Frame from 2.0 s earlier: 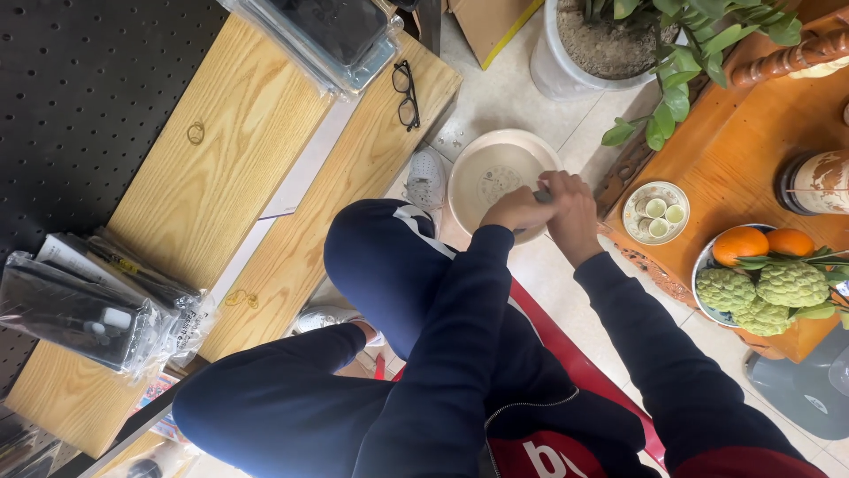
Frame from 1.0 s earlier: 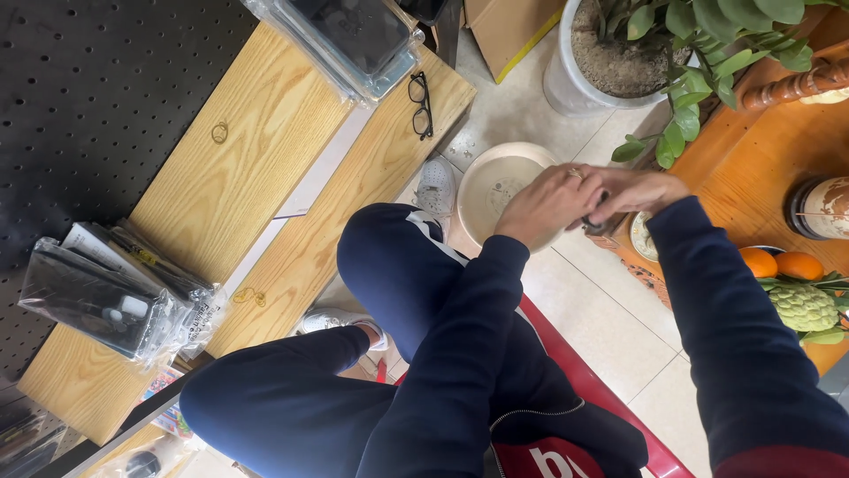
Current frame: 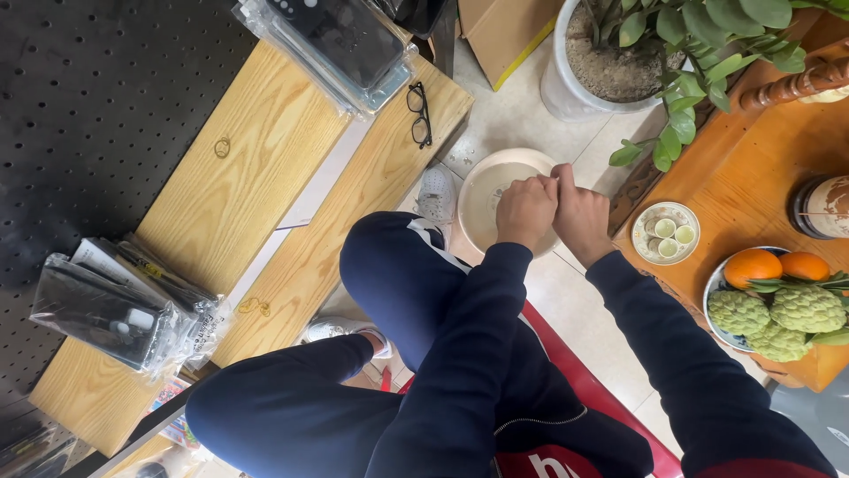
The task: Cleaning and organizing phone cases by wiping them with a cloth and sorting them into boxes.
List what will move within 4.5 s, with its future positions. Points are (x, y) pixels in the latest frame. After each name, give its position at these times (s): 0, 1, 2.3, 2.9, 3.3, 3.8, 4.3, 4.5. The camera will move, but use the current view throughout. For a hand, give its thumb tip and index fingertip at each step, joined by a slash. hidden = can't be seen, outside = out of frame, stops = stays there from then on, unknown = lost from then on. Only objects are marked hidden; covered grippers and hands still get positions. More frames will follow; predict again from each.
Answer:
left hand: (544, 175)/(541, 204) (585, 193)/(584, 190) (550, 190)/(552, 217) (577, 187)/(580, 198) (562, 189)/(561, 196) (554, 178)/(545, 198) (540, 182)/(540, 202) (537, 183)/(541, 201)
right hand: (552, 183)/(559, 178) (584, 233)/(555, 197) (553, 192)/(554, 173) (587, 225)/(549, 182) (564, 223)/(574, 221) (538, 193)/(552, 177) (549, 187)/(554, 179) (549, 182)/(554, 179)

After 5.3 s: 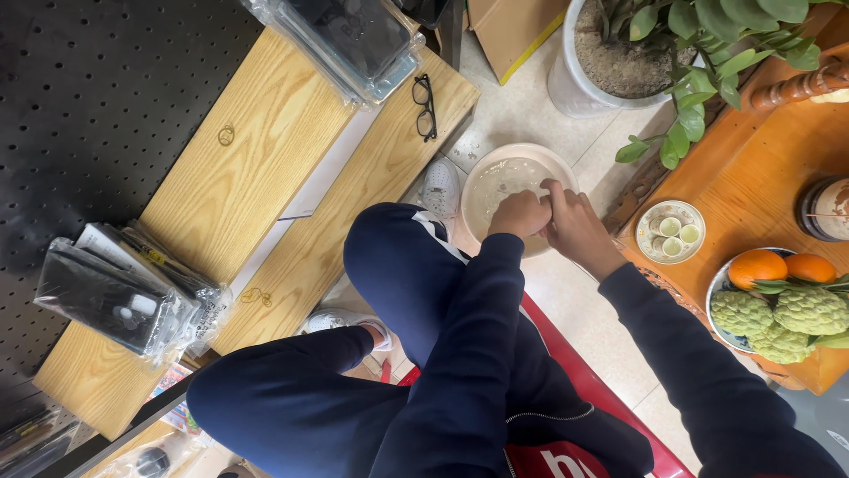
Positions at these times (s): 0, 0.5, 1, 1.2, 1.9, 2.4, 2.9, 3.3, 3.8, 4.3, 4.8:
grey cloth: hidden hidden hidden hidden hidden hidden hidden hidden hidden (546, 186) (566, 197)
left hand: (547, 203)/(539, 222) (569, 216)/(572, 217) (553, 201)/(552, 214) (555, 200)/(549, 215) (543, 196)/(541, 215) (543, 195)/(536, 216) (572, 201)/(566, 212) (561, 188)/(550, 206) (537, 188)/(534, 202) (536, 182)/(536, 206) (558, 194)/(544, 209)
right hand: (551, 222)/(542, 185) (588, 243)/(559, 211) (556, 222)/(544, 203) (541, 218)/(549, 193) (547, 198)/(557, 193) (536, 232)/(543, 186) (573, 241)/(555, 221) (541, 221)/(542, 200) (533, 198)/(546, 186) (543, 193)/(549, 181) (558, 220)/(545, 175)

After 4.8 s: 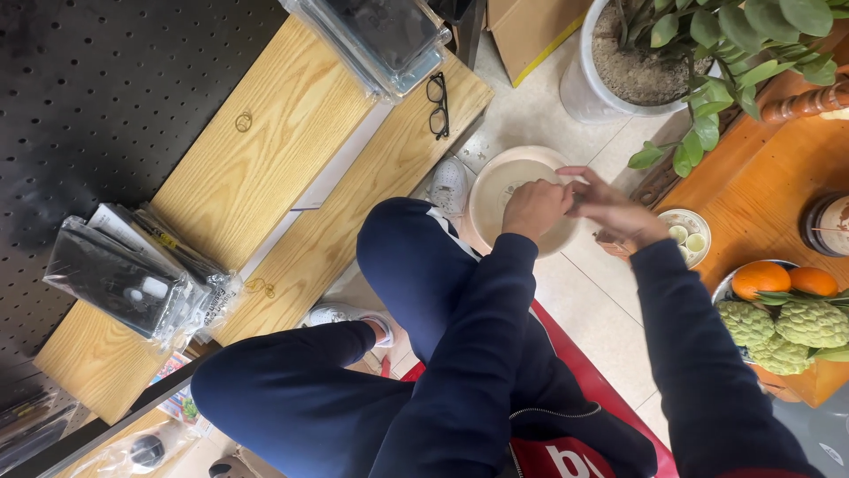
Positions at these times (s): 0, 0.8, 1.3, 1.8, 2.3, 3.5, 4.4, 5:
grey cloth: (576, 198) hidden hidden hidden hidden hidden (267, 238) (283, 275)
left hand: (568, 194)/(552, 209) (570, 203)/(569, 212) (554, 196)/(550, 207) (561, 191)/(555, 213) (563, 192)/(556, 213) (557, 192)/(553, 195) (265, 286)/(271, 261) (246, 294)/(266, 287)
right hand: (568, 221)/(555, 175) (562, 229)/(559, 231) (539, 204)/(560, 187) (552, 198)/(566, 188) (555, 199)/(568, 190) (556, 198)/(569, 179) (264, 261)/(271, 234) (283, 251)/(293, 233)

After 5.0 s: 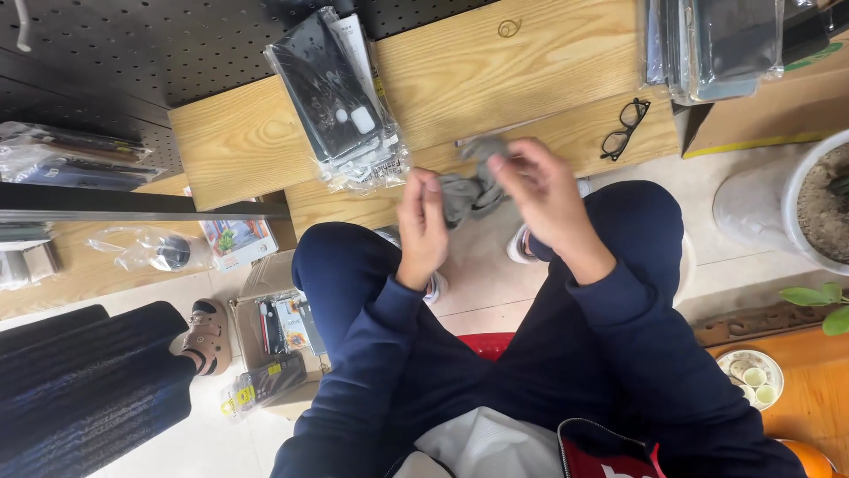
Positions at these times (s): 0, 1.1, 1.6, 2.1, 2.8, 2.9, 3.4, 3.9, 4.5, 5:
grey cloth: (471, 186) (480, 182) (465, 194) (533, 170) (527, 156) (525, 158) (524, 149) (527, 158) (493, 196) (489, 170)
left hand: (429, 182)/(448, 187) (435, 182)/(445, 211) (408, 170)/(399, 139) (498, 212)/(442, 135) (433, 174)/(440, 151) (434, 174)/(442, 155) (436, 177)/(435, 170) (430, 173)/(431, 178) (479, 190)/(480, 188) (450, 184)/(492, 177)
right hand: (491, 164)/(498, 154) (509, 168)/(536, 115) (506, 169)/(495, 169) (575, 144)/(564, 98) (594, 121)/(635, 106) (593, 130)/(630, 119) (613, 123)/(618, 116) (614, 118)/(625, 119) (497, 191)/(501, 174) (486, 195)/(487, 159)

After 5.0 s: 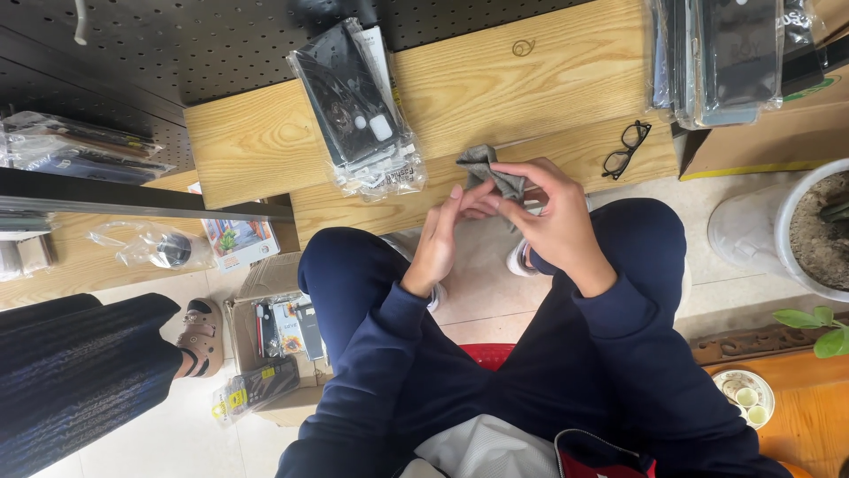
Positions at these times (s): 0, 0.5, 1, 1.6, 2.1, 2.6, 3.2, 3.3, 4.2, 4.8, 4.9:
grey cloth: (494, 175) (506, 208) (486, 206) (498, 191) (496, 205) (496, 208) (476, 217) (479, 220) (507, 171) stops
black phone case in clear plastic bag: (346, 97) (346, 97) (346, 97) (346, 97) (346, 97) (346, 97) (346, 97) (346, 97) (330, 82) (327, 79) (323, 79)
left hand: (454, 187)/(495, 182) (479, 195)/(482, 187) (454, 188)/(454, 187) (490, 206)/(473, 163) (462, 191)/(452, 189) (462, 200)/(472, 202) (460, 206)/(470, 224) (464, 210)/(481, 229) (381, 117)/(309, 120) (365, 134)/(295, 95) (360, 133)/(287, 90)
right hand: (490, 200)/(492, 165) (526, 170)/(512, 153) (510, 175)/(492, 180) (519, 186)/(519, 161) (533, 211)/(514, 154) (515, 210)/(517, 207) (497, 228)/(504, 198) (484, 242)/(488, 195) (507, 179)/(507, 153) (506, 177)/(505, 162) (506, 176)/(506, 163)

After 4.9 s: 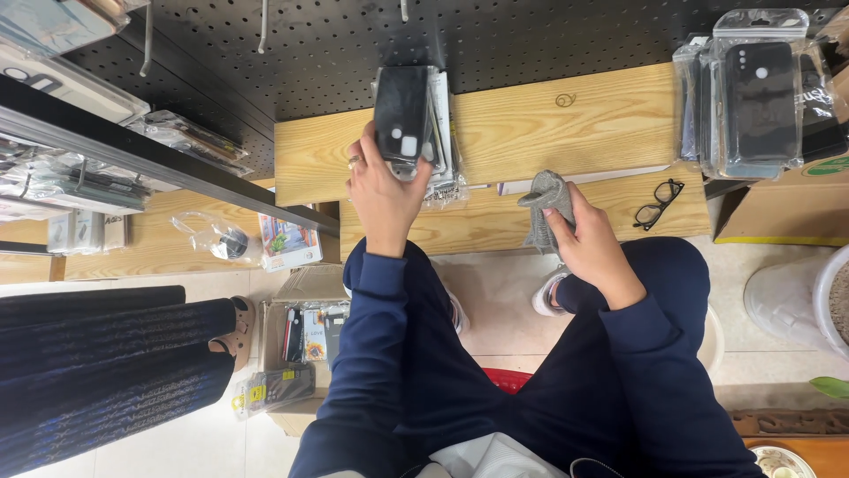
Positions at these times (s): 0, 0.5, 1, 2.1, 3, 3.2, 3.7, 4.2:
grey cloth: (548, 207) (571, 202) (521, 259) (473, 310) (492, 306) (483, 314) (489, 307) (466, 334)
black phone case in clear plastic bag: (402, 117) (441, 165) (472, 262) (463, 245) (482, 256) (480, 250) (485, 243) (449, 245)
left hand: (424, 162)/(373, 122) (413, 197)/(376, 114) (453, 223)/(452, 204) (432, 231)/(464, 222) (448, 234)/(493, 235) (452, 230)/(483, 244) (463, 229)/(483, 240) (419, 238)/(453, 222)
right hand: (546, 210)/(546, 200) (564, 186)/(560, 187) (488, 271)/(493, 262) (466, 322)/(467, 308) (486, 314)/(481, 303) (481, 322)/(470, 311) (489, 313)/(474, 302) (470, 339)/(454, 328)

